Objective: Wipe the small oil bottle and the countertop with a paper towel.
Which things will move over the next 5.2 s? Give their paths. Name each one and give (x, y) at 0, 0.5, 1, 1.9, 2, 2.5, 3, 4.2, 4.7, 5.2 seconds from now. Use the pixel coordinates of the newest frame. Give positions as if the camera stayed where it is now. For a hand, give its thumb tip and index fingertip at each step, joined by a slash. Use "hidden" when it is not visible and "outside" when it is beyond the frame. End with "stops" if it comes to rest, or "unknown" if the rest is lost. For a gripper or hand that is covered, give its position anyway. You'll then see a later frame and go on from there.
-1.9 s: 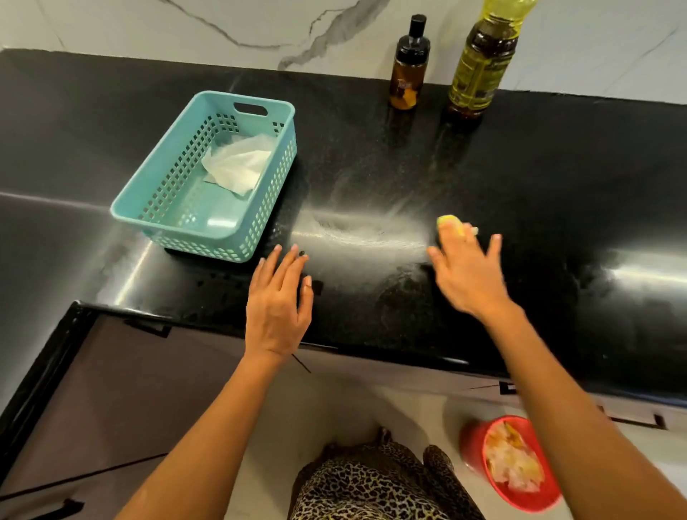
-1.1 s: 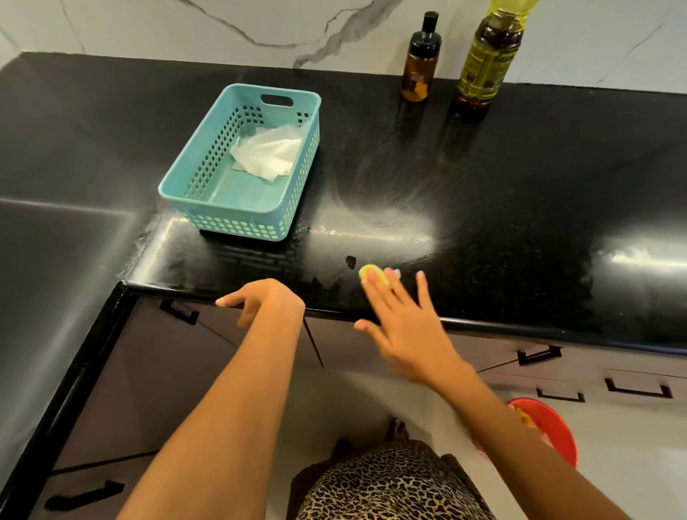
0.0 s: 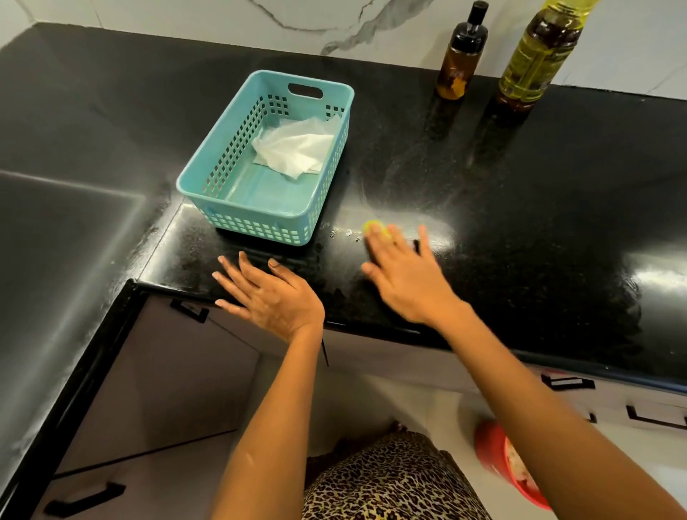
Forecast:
yellow-stained paper towel wad: (376, 229) (386, 209) (353, 260) (387, 154) (393, 134) (336, 281) (390, 257) (680, 462) (656, 509) hidden
left hand: (269, 263)/(243, 255) (271, 266)/(250, 253) (271, 263)/(255, 255) (270, 263)/(255, 257) (270, 264)/(255, 257) (271, 263)/(257, 257) (274, 254)/(249, 249) (673, 462)/outside (661, 510)/(664, 503) (634, 489)/(633, 487)
right hand: (361, 269)/(365, 231) (380, 236)/(383, 203) (368, 285)/(352, 250) (382, 178)/(383, 150) (377, 157)/(386, 135) (350, 318)/(331, 284) (378, 307)/(385, 260) (681, 473)/outside (655, 517)/outside (630, 509)/(616, 507)

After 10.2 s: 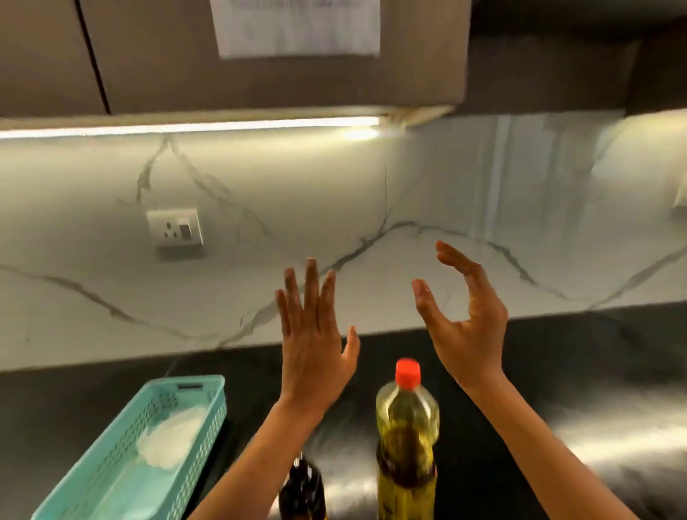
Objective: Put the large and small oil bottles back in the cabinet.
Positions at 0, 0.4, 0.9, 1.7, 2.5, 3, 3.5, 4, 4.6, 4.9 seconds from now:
brown cabinet door with instruction sheet: (279, 54) (279, 54) (279, 54) outside outside outside outside outside stops
left hand: (356, 315)/(324, 257) (357, 125)/(371, 57) (394, 117)/(418, 78) (413, 55)/(459, 26) unknown
right hand: (413, 278)/(440, 242) (409, 148)/(431, 83) (425, 126)/(430, 66) (474, 50)/outside unknown

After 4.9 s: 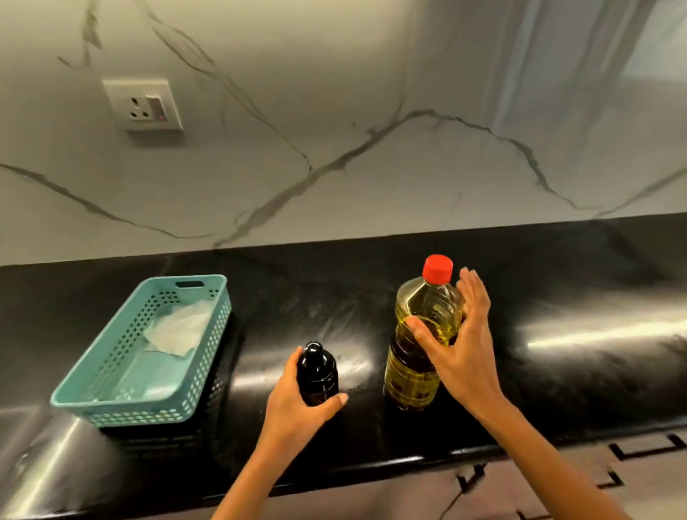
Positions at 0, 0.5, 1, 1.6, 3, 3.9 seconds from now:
small amber oil bottle with black cap: (318, 376) (316, 378) (317, 361) (293, 25) outside outside
large oil bottle with red cap: (422, 338) (423, 325) (412, 311) outside outside outside
left hand: (345, 399)/(315, 347) (342, 405)/(318, 371) (345, 385)/(321, 358) (345, 82)/(296, 57) outside outside
right hand: (403, 320)/(454, 269) (385, 380)/(423, 339) (377, 361)/(417, 325) (396, 80)/(462, 14) outside outside

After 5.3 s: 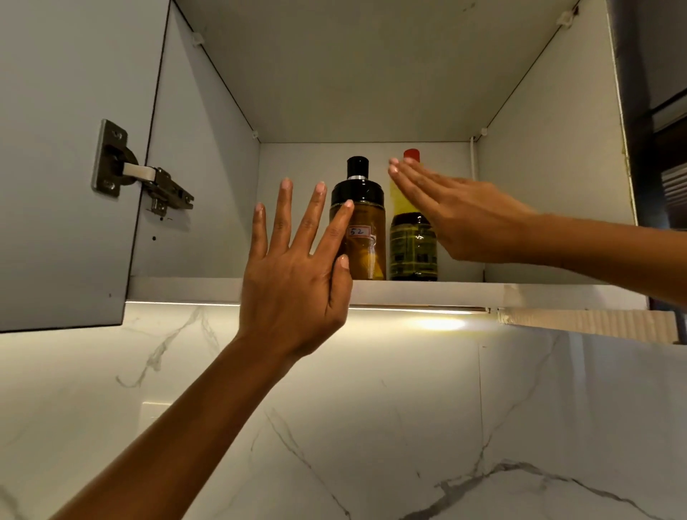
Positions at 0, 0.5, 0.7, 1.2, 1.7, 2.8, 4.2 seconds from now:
small amber oil bottle with black cap: (360, 223) (356, 236) (355, 240) (353, 247) (356, 251) (306, 201) (306, 201)
brown cabinet door with instruction sheet: (70, 161) (70, 161) (70, 161) (70, 161) (70, 161) (70, 161) outside
left hand: (350, 251)/(340, 198) (325, 248)/(310, 197) (328, 250)/(313, 199) (324, 248)/(312, 205) (319, 249)/(308, 208) unknown

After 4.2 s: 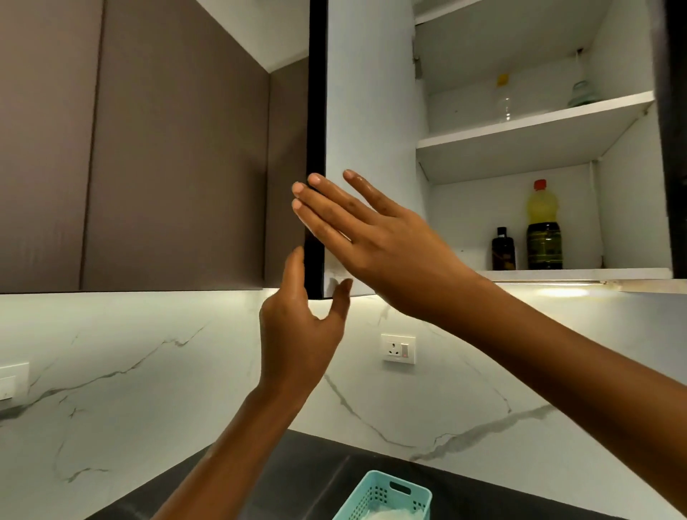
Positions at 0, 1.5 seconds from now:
brown cabinet door with instruction sheet: (363, 134) (518, 205)
left hand: (359, 281)/(315, 244) (640, 315)/(632, 273)
right hand: (360, 246)/(313, 199) (676, 285)/outside

